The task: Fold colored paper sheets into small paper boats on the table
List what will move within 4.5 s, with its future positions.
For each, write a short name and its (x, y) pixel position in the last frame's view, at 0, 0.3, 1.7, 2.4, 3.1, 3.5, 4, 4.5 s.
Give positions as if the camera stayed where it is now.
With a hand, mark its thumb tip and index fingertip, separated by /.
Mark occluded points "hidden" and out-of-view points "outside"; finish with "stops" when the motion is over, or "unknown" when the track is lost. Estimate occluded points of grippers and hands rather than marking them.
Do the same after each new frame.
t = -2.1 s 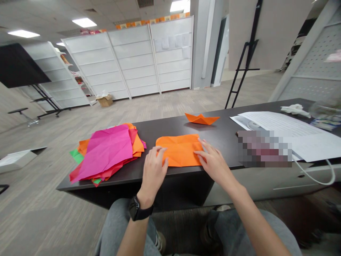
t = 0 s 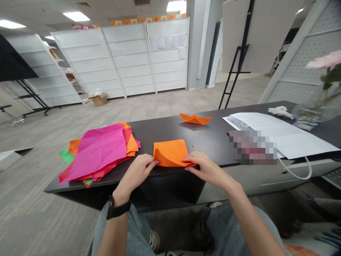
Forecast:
left hand: (157, 161)/(157, 167) (158, 156)/(156, 161) (165, 182)/(167, 165) (162, 165)/(155, 158) (164, 171)/(175, 169) (169, 172)/(174, 167) (165, 162)/(168, 157) (177, 175)/(177, 167)
right hand: (187, 169)/(181, 163) (186, 158)/(189, 141) (180, 167)/(179, 157) (185, 163)/(183, 164) (197, 158)/(193, 142) (186, 172)/(180, 167) (184, 156)/(179, 149) (179, 163)/(172, 157)

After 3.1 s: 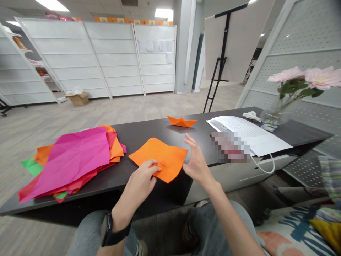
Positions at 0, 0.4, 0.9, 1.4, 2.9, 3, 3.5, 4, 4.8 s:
left hand: (151, 175)/(162, 172) (156, 176)/(161, 170) (152, 166)/(155, 161) (165, 178)/(164, 170) (160, 171)/(162, 165) (160, 172)/(162, 166) (161, 173)/(163, 162) (162, 174)/(163, 163) (162, 174)/(158, 158)
right hand: (184, 160)/(180, 145) (173, 175)/(167, 170) (171, 159)/(166, 152) (166, 166)/(160, 160) (167, 169)/(161, 162) (167, 168)/(162, 162) (166, 167)/(160, 162) (170, 156)/(165, 141) (172, 161)/(164, 161)

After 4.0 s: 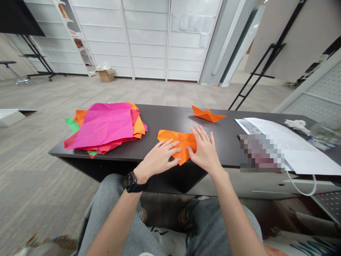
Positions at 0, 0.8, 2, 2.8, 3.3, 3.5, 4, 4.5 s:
orange paper sheet: (180, 144) (181, 145) (177, 145) (180, 153) (179, 148) (181, 148) (179, 148) (177, 142)
left hand: (180, 160)/(182, 151) (180, 161)/(180, 144) (180, 162)/(171, 145) (160, 156)/(164, 157) (163, 143)/(160, 136) (162, 144)/(165, 144) (159, 156)/(161, 154) (158, 144)/(160, 145)
right hand: (191, 146)/(190, 130) (192, 151)/(184, 149) (189, 163)/(186, 149) (196, 155)/(192, 155) (198, 146)/(201, 143) (202, 148)/(198, 145) (199, 159)/(194, 156) (203, 148)/(200, 144)

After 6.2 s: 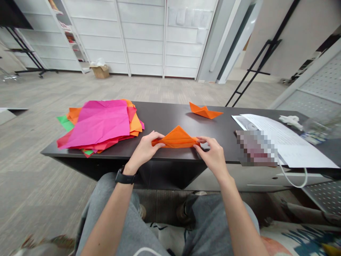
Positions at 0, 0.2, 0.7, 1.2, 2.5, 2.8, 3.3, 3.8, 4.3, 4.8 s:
orange paper sheet: (177, 139) (178, 139) (178, 139) (177, 136) (175, 135) (176, 135) (175, 135) (175, 135) (176, 134) (186, 131)
left hand: (164, 144)/(166, 141) (164, 142)/(165, 142) (164, 142)/(165, 141) (164, 141)/(162, 140) (163, 139)/(160, 139) (164, 140)/(160, 141) (164, 140)/(161, 140) (165, 140)/(161, 140) (166, 141)/(161, 140) (157, 131)/(156, 132)
right hand: (195, 145)/(196, 139) (196, 145)/(196, 145) (197, 145)/(199, 147) (199, 142)/(200, 142) (197, 148)/(197, 150) (198, 144)/(203, 138) (200, 146)/(202, 146) (199, 147)/(198, 143) (198, 145)/(197, 144) (200, 142)/(201, 144)

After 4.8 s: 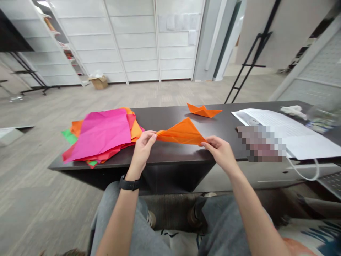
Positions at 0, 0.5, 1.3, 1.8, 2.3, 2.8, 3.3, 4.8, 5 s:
left hand: (156, 136)/(155, 137) (155, 134)/(155, 138) (162, 141)/(163, 145) (161, 139)/(164, 139) (162, 141)/(159, 141) (162, 141)/(158, 140) (163, 141)/(159, 141) (164, 145)/(161, 141) (165, 142)/(161, 141)

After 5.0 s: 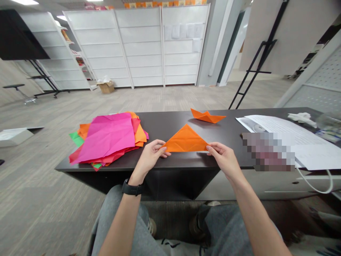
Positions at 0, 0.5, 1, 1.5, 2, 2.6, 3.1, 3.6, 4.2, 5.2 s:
orange paper sheet: (186, 141) (186, 138) (186, 137) (179, 148) (174, 147) (178, 145) (179, 147) (189, 153) (194, 152) (182, 157)
left hand: (169, 147)/(166, 146) (166, 144)/(163, 144) (164, 143)/(163, 141) (165, 140)/(164, 139) (182, 153)/(178, 149) (181, 153)/(177, 145) (182, 153)/(178, 145) (175, 156)/(178, 151) (180, 158)/(181, 156) (164, 158)/(176, 158)
right hand: (206, 146)/(205, 147) (206, 144)/(204, 145) (207, 144)/(204, 145) (184, 159)/(182, 150) (184, 157)/(180, 155) (186, 157)/(184, 154) (188, 156)/(185, 156) (200, 152)/(199, 150) (196, 151)/(196, 148) (199, 158)/(185, 155)

